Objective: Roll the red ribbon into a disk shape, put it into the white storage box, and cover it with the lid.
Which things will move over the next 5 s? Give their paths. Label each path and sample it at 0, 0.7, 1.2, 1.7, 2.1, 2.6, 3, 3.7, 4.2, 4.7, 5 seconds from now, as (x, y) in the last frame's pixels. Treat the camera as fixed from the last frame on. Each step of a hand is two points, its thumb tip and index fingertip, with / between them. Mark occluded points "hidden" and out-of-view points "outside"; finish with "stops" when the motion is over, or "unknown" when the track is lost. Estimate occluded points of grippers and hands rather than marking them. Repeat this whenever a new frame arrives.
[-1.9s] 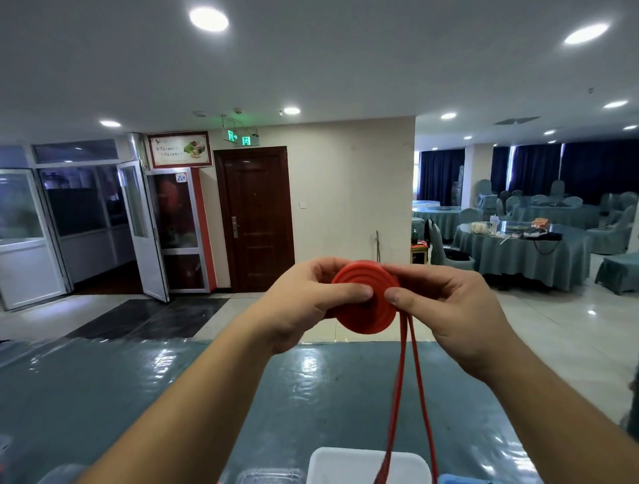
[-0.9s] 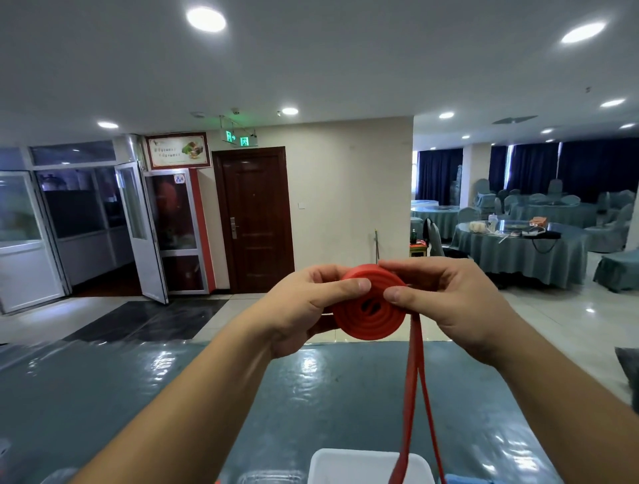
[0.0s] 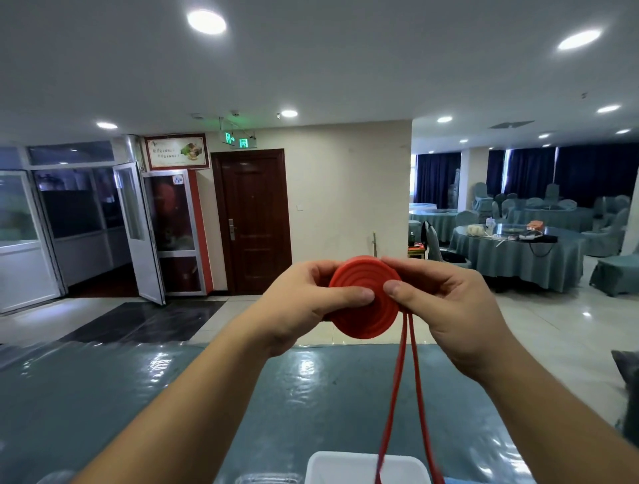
red ribbon: (364, 297) (371, 294) (369, 308) (371, 301) (375, 318) (377, 314) (383, 327) (388, 325) (386, 332) (384, 333) (382, 315)
left hand: (368, 293)/(367, 276) (370, 298)/(366, 273) (371, 311)/(367, 279) (373, 304)/(371, 273) (378, 317)/(376, 293) (378, 297)/(380, 286) (379, 314)/(381, 300) (380, 313)/(381, 304) (379, 312)/(378, 309) (379, 322)/(379, 309) (375, 304)/(377, 296)
right hand: (393, 287)/(386, 255) (399, 290)/(395, 257) (396, 299)/(390, 267) (412, 292)/(403, 268) (412, 306)/(399, 277) (409, 301)/(399, 275) (410, 307)/(399, 283) (415, 311)/(406, 284) (417, 321)/(405, 287) (416, 317)/(404, 289) (421, 307)/(411, 278)

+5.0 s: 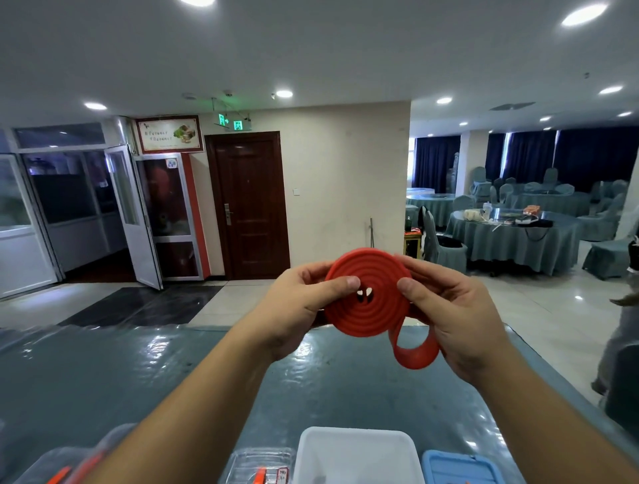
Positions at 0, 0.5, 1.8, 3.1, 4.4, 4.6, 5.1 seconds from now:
red ribbon: (366, 293) (369, 302) (391, 318) (356, 431) outside stops
left hand: (360, 282)/(363, 274) (363, 277)/(371, 280) (385, 313)/(381, 310) (348, 421)/(352, 431) (343, 481)/(343, 477) outside/(341, 482) (343, 483)/(335, 482)
right hand: (405, 284)/(396, 257) (401, 289)/(393, 261) (414, 303)/(417, 295) (372, 436)/(370, 427) outside/(367, 478) outside/(367, 478) (373, 480)/outside

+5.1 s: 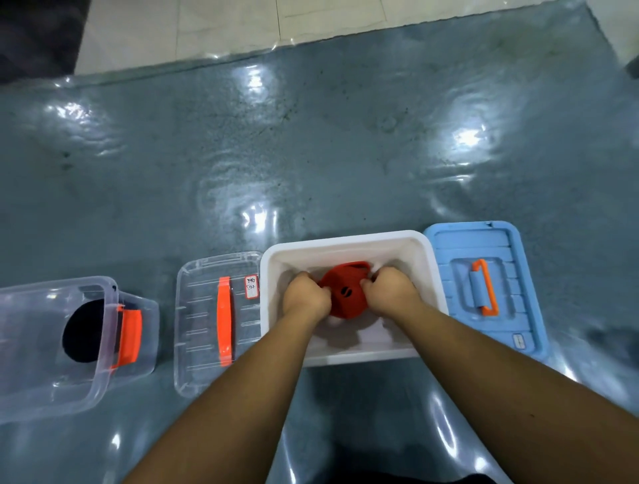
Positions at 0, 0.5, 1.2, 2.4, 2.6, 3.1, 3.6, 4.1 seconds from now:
blue lid with orange handle: (484, 288) (484, 288) (484, 288) (486, 259) (435, 247) (364, 277) (353, 289) (350, 289)
left hand: (328, 288)/(318, 284) (357, 309)/(353, 294) (510, 373)/(510, 351) (479, 365)/(476, 343) (412, 338)/(409, 322) (255, 321)/(260, 331) (268, 330)/(261, 314) (273, 340)/(265, 324)
right hand: (365, 279)/(374, 287) (397, 280)/(394, 272) (524, 328)/(522, 321) (518, 276)/(521, 290) (485, 260)/(485, 271) (406, 278)/(402, 285) (385, 282)/(384, 281) (378, 270)/(411, 259)

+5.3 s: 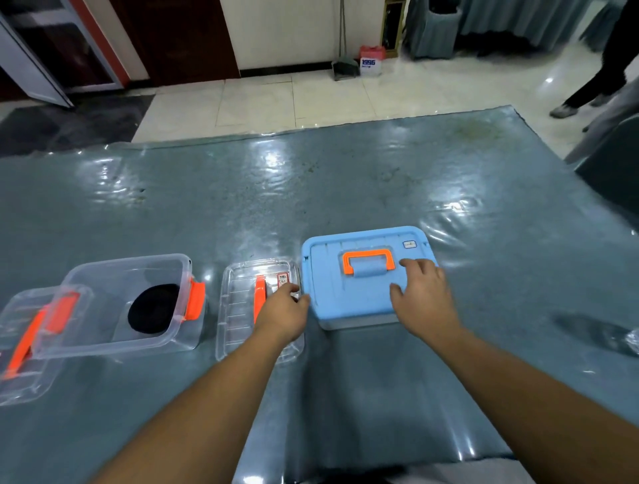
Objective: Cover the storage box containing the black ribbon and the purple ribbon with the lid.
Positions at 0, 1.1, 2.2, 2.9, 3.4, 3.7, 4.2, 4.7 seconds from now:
blue lid with orange handle: (368, 270) (382, 272) stops
larger clear lid with orange handle: (257, 303) (257, 303) (257, 308) (258, 331) (223, 303) (160, 298) (120, 304) (107, 303)
left hand: (305, 292)/(298, 287) (167, 422)/(166, 405) (177, 380)/(180, 376) (159, 390)/(169, 378) (119, 365)/(133, 354) (60, 341)/(72, 334) (23, 321)/(30, 321) (36, 319)/(39, 312)
right hand: (397, 288)/(404, 265) (242, 371)/(251, 357) (249, 317)/(267, 311) (251, 335)/(263, 338) (217, 306)/(225, 311) (160, 299)/(165, 299) (115, 308)/(122, 292) (121, 301)/(130, 285)

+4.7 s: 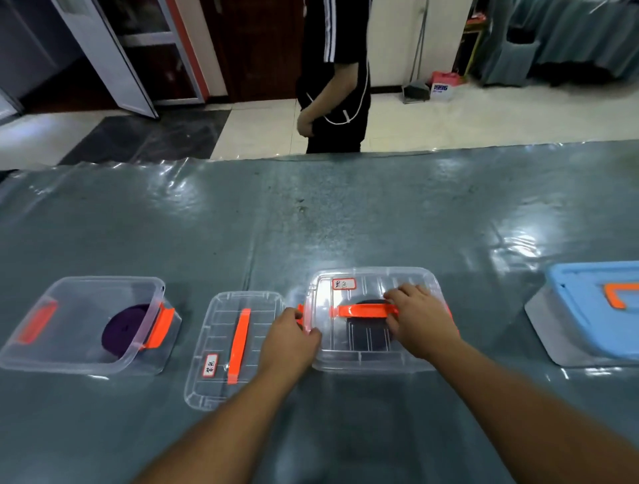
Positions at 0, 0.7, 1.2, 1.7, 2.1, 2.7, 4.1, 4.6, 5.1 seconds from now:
left hand: (315, 326)/(307, 319) (312, 323)/(307, 323) (315, 318)/(289, 305) (318, 319)/(312, 307) (313, 317)/(315, 302) (312, 319)/(317, 310) (202, 481)/(202, 460) outside/(88, 474) (51, 461)/(64, 445)
right hand: (390, 316)/(387, 299) (440, 314)/(441, 309) (435, 310)/(453, 296) (429, 307)/(435, 310) (440, 311)/(433, 309) (442, 313)/(435, 318) (260, 454)/(263, 418) (151, 458)/(166, 430) (145, 434)/(165, 411)

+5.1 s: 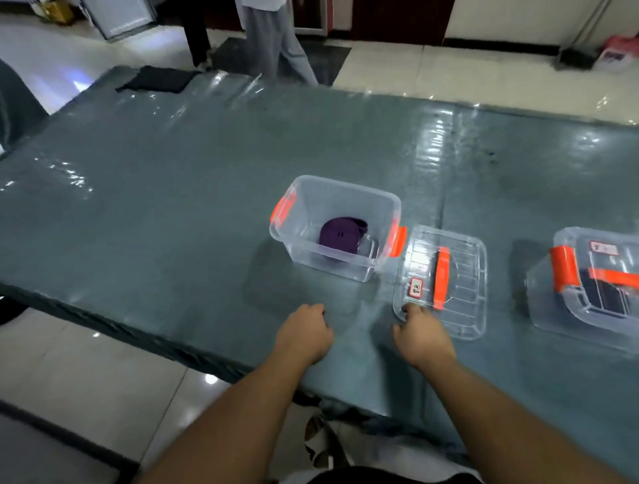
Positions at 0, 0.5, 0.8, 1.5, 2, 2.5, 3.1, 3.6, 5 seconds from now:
smaller clear lid with orange handle: (441, 279) (441, 279) (443, 278) (465, 282) (421, 229) (366, 214) (340, 215) stops
left hand: (326, 321)/(321, 312) (368, 308)/(365, 302) (386, 299)/(381, 293) (403, 296)/(403, 291) (354, 230)/(358, 228) (289, 197)/(291, 198) (291, 208)/(287, 200) (287, 201)/(284, 200) (284, 203)/(294, 196)
right hand: (400, 325)/(404, 312) (440, 290)/(448, 293) (437, 276)/(450, 275) (462, 272)/(472, 283) (420, 228)/(429, 223) (365, 217)/(370, 206) (341, 218)/(343, 208) (400, 224)/(400, 237) (389, 226)/(394, 228)

